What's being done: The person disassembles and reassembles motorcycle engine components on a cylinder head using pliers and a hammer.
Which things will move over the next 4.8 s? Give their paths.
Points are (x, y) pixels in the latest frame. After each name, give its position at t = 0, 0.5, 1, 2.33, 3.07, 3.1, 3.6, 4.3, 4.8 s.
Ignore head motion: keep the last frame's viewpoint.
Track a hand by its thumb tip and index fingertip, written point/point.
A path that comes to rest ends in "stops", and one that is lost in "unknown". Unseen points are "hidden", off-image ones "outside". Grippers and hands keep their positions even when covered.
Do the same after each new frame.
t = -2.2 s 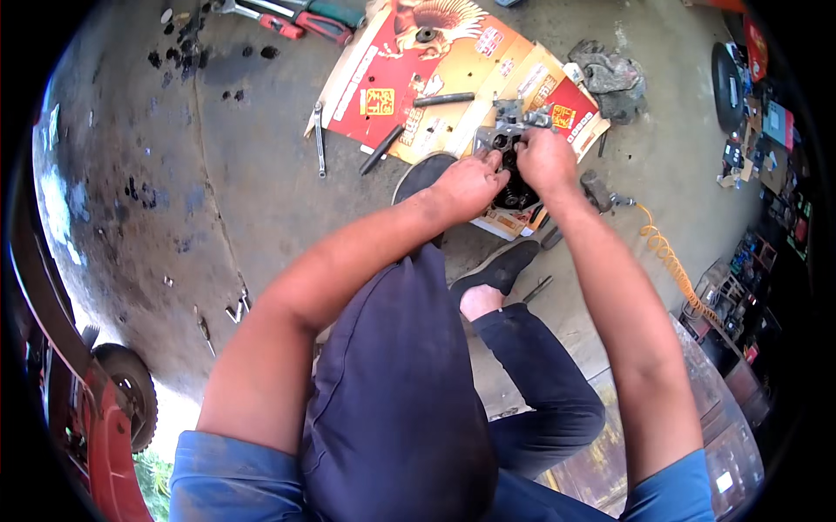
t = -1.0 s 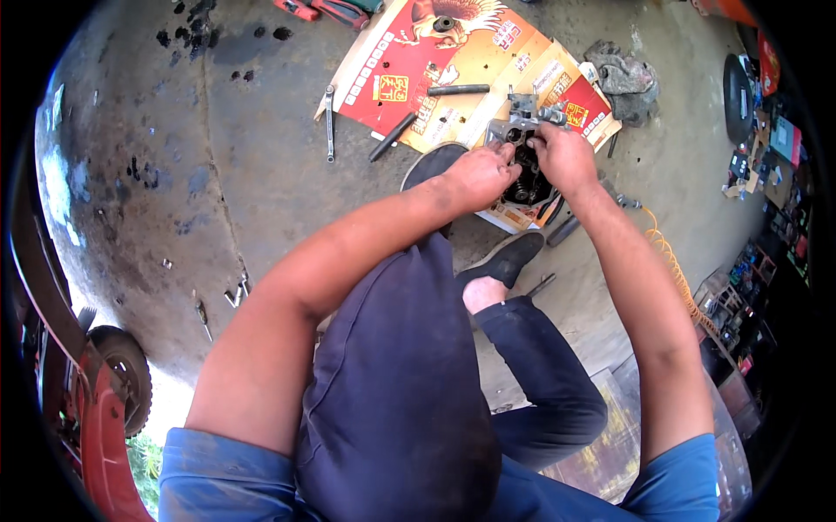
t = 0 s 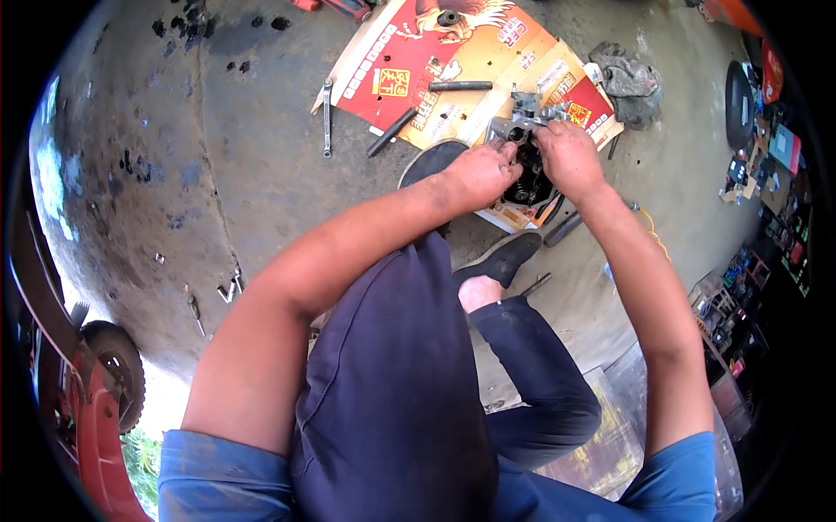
needle-nose pliers: (554, 210) (562, 188) (565, 193) (536, 189) (504, 222) (506, 226) (505, 215) (498, 209) (585, 225)
left hand: (505, 183)/(512, 174) (499, 185)/(515, 169) (487, 187)/(505, 172) (493, 182)/(528, 164) (545, 198)/(566, 193) (552, 207)/(572, 203) (555, 221)/(564, 205) (566, 219)/(602, 196) (518, 218)/(537, 181)
right hand: (547, 146)/(543, 143) (540, 205)/(559, 194) (547, 207)/(562, 209) (518, 220)/(504, 192) (518, 202)/(490, 194) (521, 204)/(492, 195) (507, 217)/(487, 188) (498, 219)/(481, 186) (564, 254)/(560, 228)

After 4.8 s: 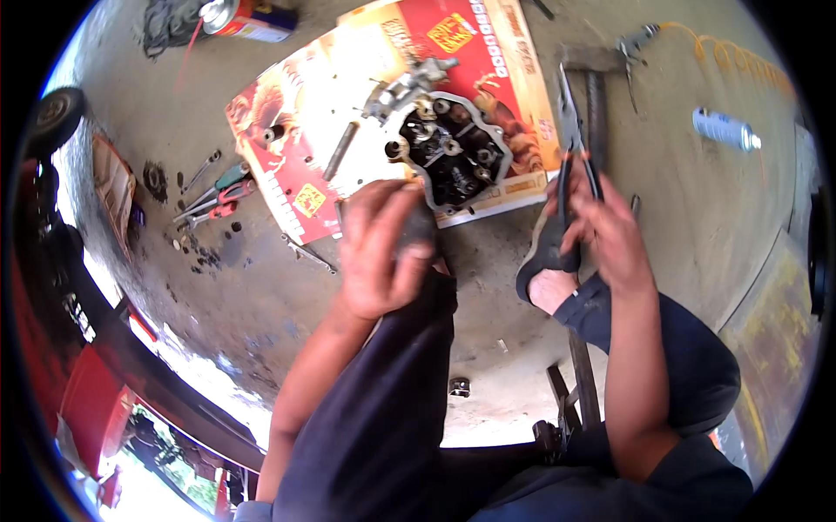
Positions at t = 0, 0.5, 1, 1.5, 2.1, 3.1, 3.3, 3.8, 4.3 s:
needle-nose pliers: (573, 137) (572, 123) (554, 116) stops
left hand: (431, 241)/(412, 188) (354, 249)/(350, 234) (369, 246)/(364, 230) (356, 239)/(353, 225) (344, 218)/(339, 207) (335, 215)/(332, 205) (340, 221)/(337, 211) (335, 218)/(332, 208) (347, 221)/(343, 212)
right hand: (579, 195)/(563, 161) (569, 157)/(596, 127) (438, 137)/(428, 113) (442, 121)/(437, 109) stops

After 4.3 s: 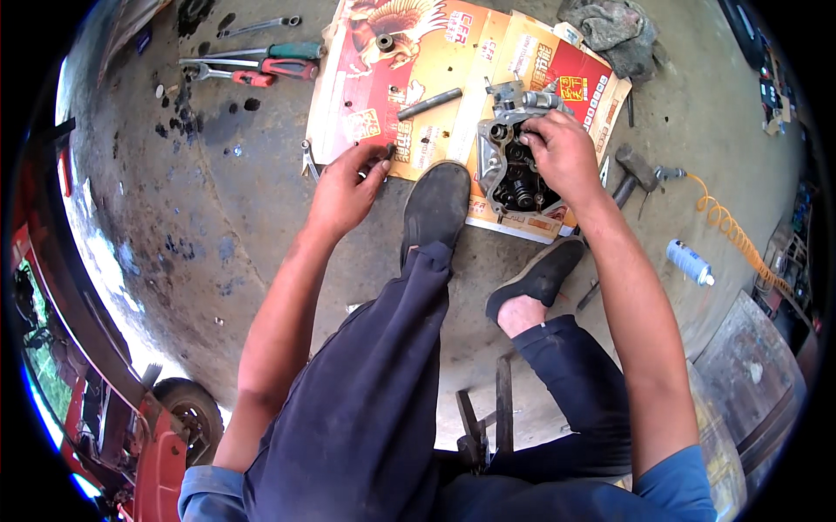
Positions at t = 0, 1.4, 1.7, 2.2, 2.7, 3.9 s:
valve spring with retainer: (385, 42) (360, 39) (462, 94) hidden hidden (530, 129)
left hand: (387, 168)/(383, 157) (348, 42)/(359, 31) (450, 87)/(462, 80) (517, 134)/(527, 110) (509, 139)/(541, 107) (405, 118)/(404, 106)
right hand: (530, 139)/(528, 128) (573, 249)/(568, 234) (566, 239)/(558, 228) (545, 268)/(538, 257) (551, 263)/(543, 254) (523, 141)/(536, 130)

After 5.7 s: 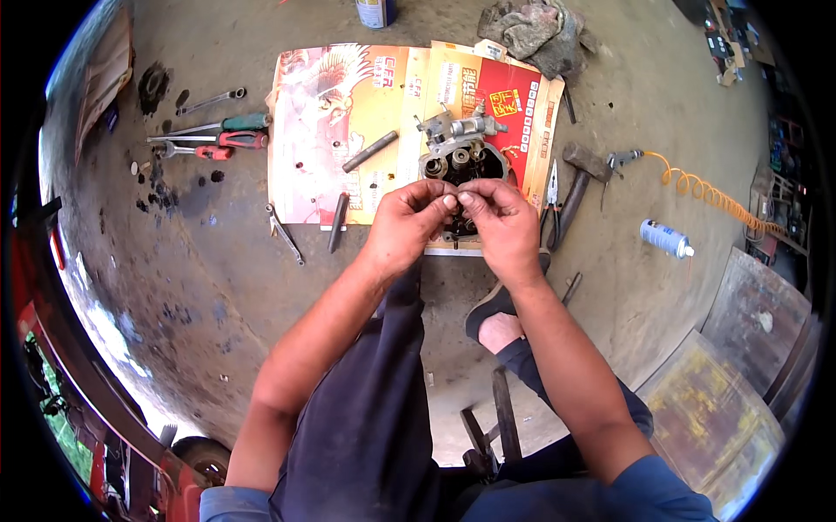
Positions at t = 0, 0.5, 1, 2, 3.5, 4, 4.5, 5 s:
tiny metal valve keeper: (457, 194) (476, 181) (473, 170) (470, 184) (458, 153) hidden hidden hidden
left hand: (452, 200)/(457, 198) (451, 190)/(456, 184) (438, 192)/(442, 188) (422, 160)/(424, 154) (385, 153)/(380, 152) (412, 163)/(413, 163) (447, 178)/(454, 187) (460, 188)/(458, 176)
right hand: (465, 195)/(461, 188) (486, 183)/(477, 175) (480, 172)/(474, 166) (478, 186)/(470, 181) (467, 157)/(465, 146) (479, 161)/(474, 144) (461, 192)/(457, 174) (470, 189)/(466, 187)

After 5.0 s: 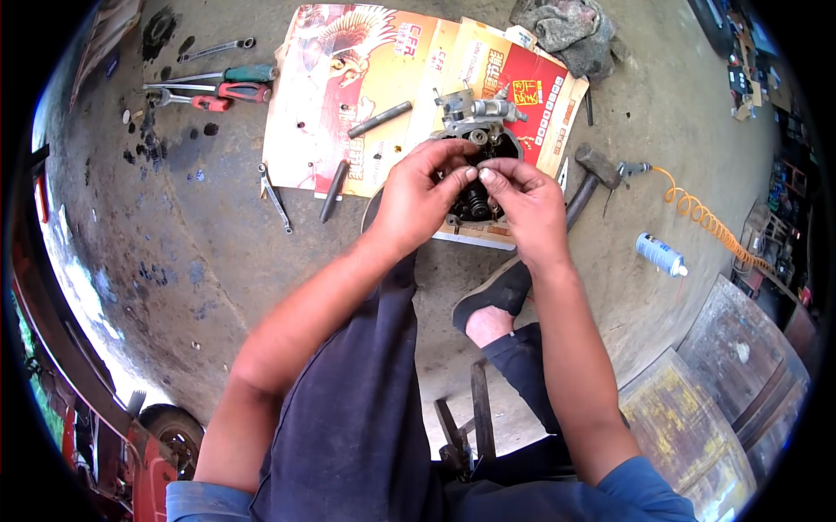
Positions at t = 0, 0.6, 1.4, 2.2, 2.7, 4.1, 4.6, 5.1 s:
left hand: (475, 171)/(474, 159) (475, 191)/(483, 172) (467, 196)/(475, 175) (436, 133)/(449, 115) (422, 142)/(435, 128) (412, 149)/(423, 139) stops
right hand: (485, 173)/(480, 171) (492, 181)/(480, 184) (486, 182)/(482, 181) (492, 146)/(488, 133) (493, 147)/(486, 132) (493, 145)/(487, 133) (495, 171)/(485, 139) (489, 172)/(480, 141)

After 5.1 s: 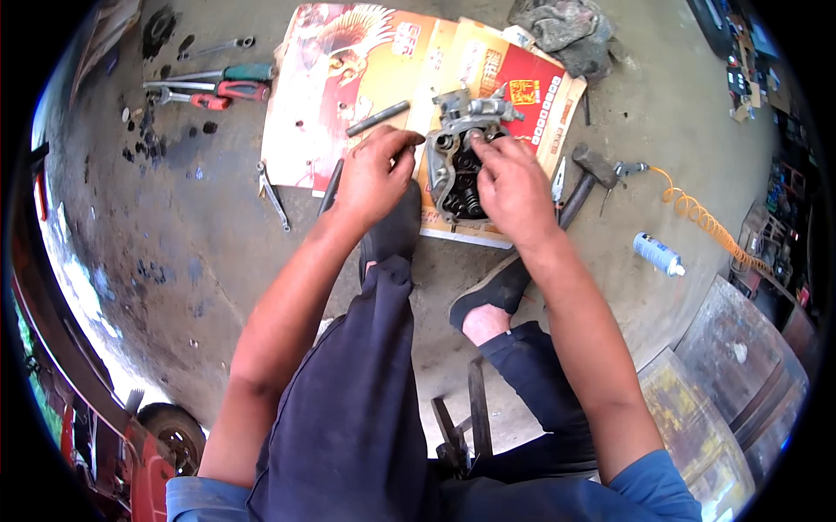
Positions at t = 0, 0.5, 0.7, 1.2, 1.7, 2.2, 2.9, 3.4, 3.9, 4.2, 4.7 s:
air blow gun with coiled orange hose: (628, 170) (628, 170) (628, 170) (628, 170) (628, 170) (628, 170) (628, 170) (628, 170) (628, 170) (623, 169) (734, 195)
left hand: (406, 150)/(417, 139) (392, 155)/(402, 146) (385, 156)/(393, 145) (321, 170)/(330, 155) (439, 144)/(447, 129) (454, 156)/(474, 138) (446, 161)/(469, 136) (421, 160)/(448, 125) (329, 206)/(324, 203) (370, 140)/(352, 147) (290, 174)/(285, 176)
right hand: (486, 170)/(477, 140) (488, 175)/(479, 133) (481, 188)/(475, 143) (493, 171)/(486, 136) (490, 152)/(495, 142) (476, 137)/(482, 141) (474, 133)/(484, 141) (554, 171)/(549, 174) (599, 191)/(613, 181) (598, 189)/(606, 181) (700, 196)/(705, 197)

